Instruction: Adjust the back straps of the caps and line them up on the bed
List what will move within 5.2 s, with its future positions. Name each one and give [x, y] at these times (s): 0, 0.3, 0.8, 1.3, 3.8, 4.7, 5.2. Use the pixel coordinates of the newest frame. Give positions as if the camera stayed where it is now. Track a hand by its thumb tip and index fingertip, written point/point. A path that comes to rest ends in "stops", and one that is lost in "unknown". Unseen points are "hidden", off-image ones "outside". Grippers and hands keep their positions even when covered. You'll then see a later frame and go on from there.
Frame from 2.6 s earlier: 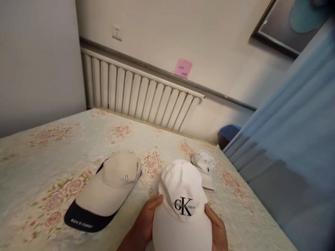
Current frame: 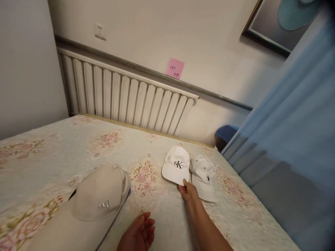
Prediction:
white cap with GK logo: [176, 165] [177, 169] [178, 172] stops
beige cap: [89, 208] [89, 208] [89, 208] [89, 208] [121, 181] [169, 225] [169, 241]
left hand: [148, 218]/[148, 215] [149, 219]/[149, 217] [152, 221]/[150, 220] [152, 225]/[151, 224] [142, 227]/[144, 229] [131, 209]/[138, 203] [134, 214]/[143, 208]
right hand: [182, 177]/[185, 180] [184, 181]/[187, 184] [187, 191]/[192, 190] [183, 194]/[189, 189] [125, 212]/[120, 201] unknown

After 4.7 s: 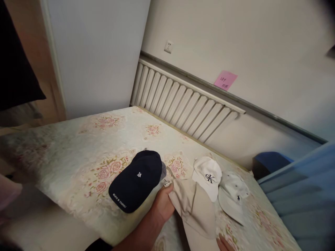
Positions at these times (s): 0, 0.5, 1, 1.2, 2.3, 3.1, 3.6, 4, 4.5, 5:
beige cap: [196, 211] [197, 220] [196, 228] [196, 228] [212, 237] outside outside outside outside outside
left hand: [175, 182]/[179, 180] [180, 185]/[186, 184] [184, 202]/[190, 206] [184, 207]/[189, 211] [192, 202]/[197, 203] outside outside outside outside outside

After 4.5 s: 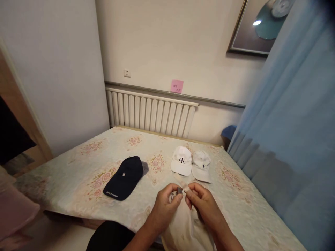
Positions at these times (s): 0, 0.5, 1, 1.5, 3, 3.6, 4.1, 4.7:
beige cap: [186, 227] [183, 220] [175, 220] [173, 221] [175, 231] [176, 232] [178, 233] [178, 235]
left hand: [181, 195]/[183, 195] [176, 194]/[175, 193] [169, 192]/[169, 189] [169, 195]/[170, 188] [178, 200]/[178, 195] [181, 201]/[181, 197] stops
right hand: [186, 190]/[187, 196] [190, 190]/[189, 195] [187, 191]/[191, 204] [185, 194]/[188, 206] [182, 198]/[185, 211] [185, 197]/[187, 211] [186, 201]/[188, 212] [185, 205]/[189, 217]

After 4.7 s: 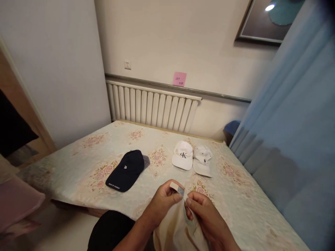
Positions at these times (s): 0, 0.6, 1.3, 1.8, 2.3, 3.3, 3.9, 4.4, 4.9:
beige cap: [178, 227] [181, 231] [182, 236] [181, 239] [184, 240] [189, 238] [192, 239] stops
left hand: [183, 196]/[181, 192] [185, 198]/[184, 195] [175, 185]/[184, 196] [177, 196]/[179, 195] [182, 190]/[184, 199] [187, 202]/[191, 198] [191, 197]/[195, 199] [186, 212]/[188, 203] [186, 213]/[188, 205]
right hand: [186, 199]/[190, 210] [187, 199]/[191, 213] [185, 201]/[190, 213] [192, 216]/[192, 219] [197, 211]/[199, 218] [201, 205]/[203, 212] [195, 209]/[191, 204] [197, 212]/[190, 205] [197, 206]/[194, 207]

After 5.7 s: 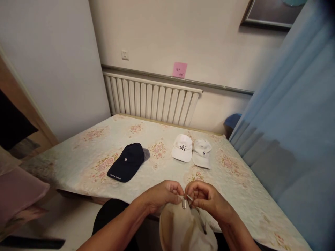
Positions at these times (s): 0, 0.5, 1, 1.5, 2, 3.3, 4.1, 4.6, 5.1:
beige cap: [186, 227] [183, 225] [172, 181] [163, 177] [162, 177] [183, 197] [180, 201] [184, 193] [184, 187]
left hand: [182, 203]/[183, 197] [182, 196]/[181, 193] [182, 157]/[183, 157] [174, 183]/[173, 184] [173, 186]/[176, 178] [182, 179]/[182, 182] [180, 183]/[178, 185] [181, 182]/[177, 188] [180, 187]/[175, 189]
right hand: [192, 204]/[190, 195] [186, 191]/[187, 195] [189, 168]/[187, 172] [180, 180]/[179, 181] [178, 181]/[178, 177] [188, 179]/[194, 179] [185, 183]/[186, 184] [185, 183]/[185, 183] [182, 183]/[182, 185]

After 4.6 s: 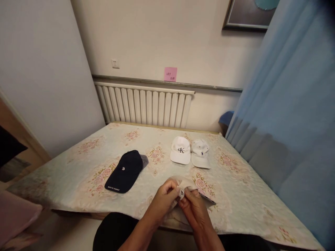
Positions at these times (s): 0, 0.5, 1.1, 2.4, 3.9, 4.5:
beige cap: [184, 198] [184, 193] [183, 193] [180, 195] [176, 216] [170, 209]
left hand: [180, 187]/[177, 194] [179, 192]/[174, 195] [179, 196]/[173, 197] [174, 192]/[172, 191] [166, 194]/[169, 200] [151, 194]/[153, 193]
right hand: [184, 187]/[184, 187] [182, 188]/[181, 190] [180, 191]/[180, 194] [178, 190]/[178, 190] [171, 193]/[170, 199] [172, 186]/[172, 186]

